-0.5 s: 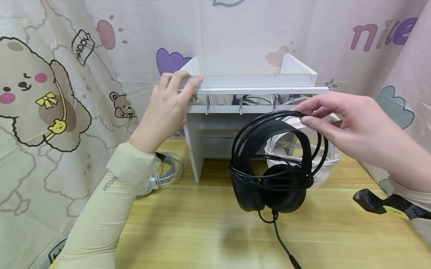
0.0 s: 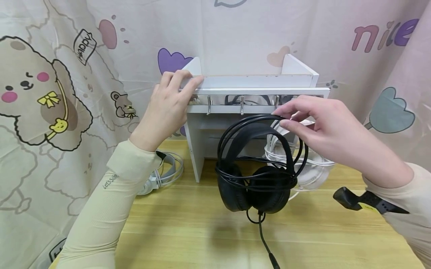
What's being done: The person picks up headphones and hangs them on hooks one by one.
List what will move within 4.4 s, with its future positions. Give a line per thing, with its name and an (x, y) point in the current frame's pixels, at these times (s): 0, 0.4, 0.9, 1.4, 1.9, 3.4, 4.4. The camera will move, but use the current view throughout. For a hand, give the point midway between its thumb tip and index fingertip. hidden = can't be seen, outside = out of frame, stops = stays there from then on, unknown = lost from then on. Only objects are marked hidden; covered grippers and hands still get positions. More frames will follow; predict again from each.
black headset with microphone: (259, 164) (248, 162) (236, 158) (232, 153) (232, 150) (236, 146) (238, 146)
right hand: (275, 121) (260, 121) (243, 119) (237, 115) (238, 113) (238, 114) (254, 122)

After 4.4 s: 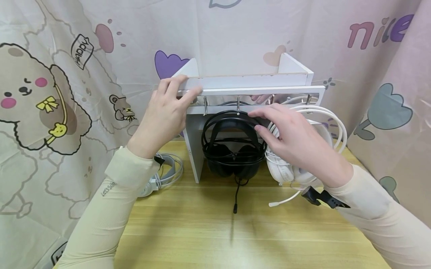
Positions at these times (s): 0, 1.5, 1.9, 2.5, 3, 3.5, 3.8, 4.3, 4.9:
left hand: (186, 93) (200, 124) (201, 137) (189, 147) (186, 152) (179, 155) (176, 158) (173, 162) (165, 157)
right hand: (250, 122) (254, 146) (261, 153) (282, 148) (300, 133) (314, 115) (318, 102) (311, 82) (299, 83)

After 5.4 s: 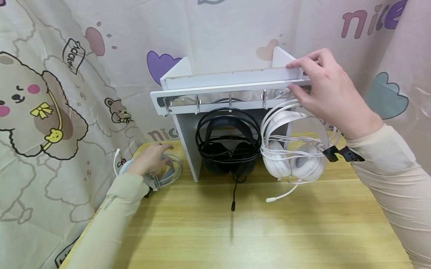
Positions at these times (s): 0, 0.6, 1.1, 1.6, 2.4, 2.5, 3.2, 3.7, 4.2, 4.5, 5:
left hand: (166, 154) (168, 157) (170, 159) (168, 162) (165, 163) (165, 163) (165, 167) (171, 166) (167, 168) (166, 167) (160, 164)

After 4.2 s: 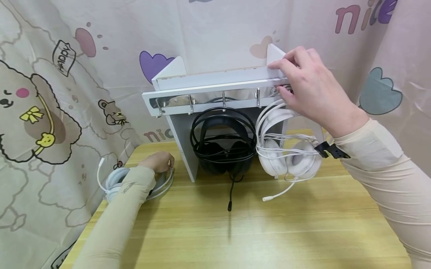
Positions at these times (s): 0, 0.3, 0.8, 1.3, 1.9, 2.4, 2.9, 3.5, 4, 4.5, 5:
gray and white headset with microphone: (139, 182) (138, 183) (134, 182) (134, 184) (134, 183) (132, 181) (130, 181) (132, 179) (135, 176) (140, 173) (142, 175)
left hand: (163, 169) (162, 169) (156, 165) (151, 161) (145, 151) (137, 148) (131, 148) (125, 147) (121, 146) (122, 144) (126, 147)

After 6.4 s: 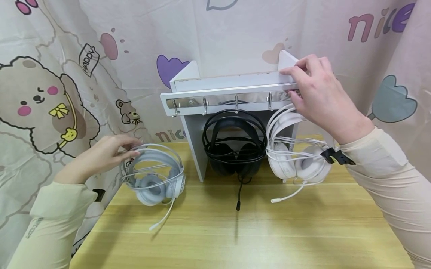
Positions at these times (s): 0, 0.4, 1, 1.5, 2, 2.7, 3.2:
gray and white headset with microphone: (154, 175) (159, 171) (168, 158) (170, 155) (173, 151) (173, 147) (173, 146)
left hand: (134, 151) (135, 146) (142, 130) (146, 126) (148, 120) stops

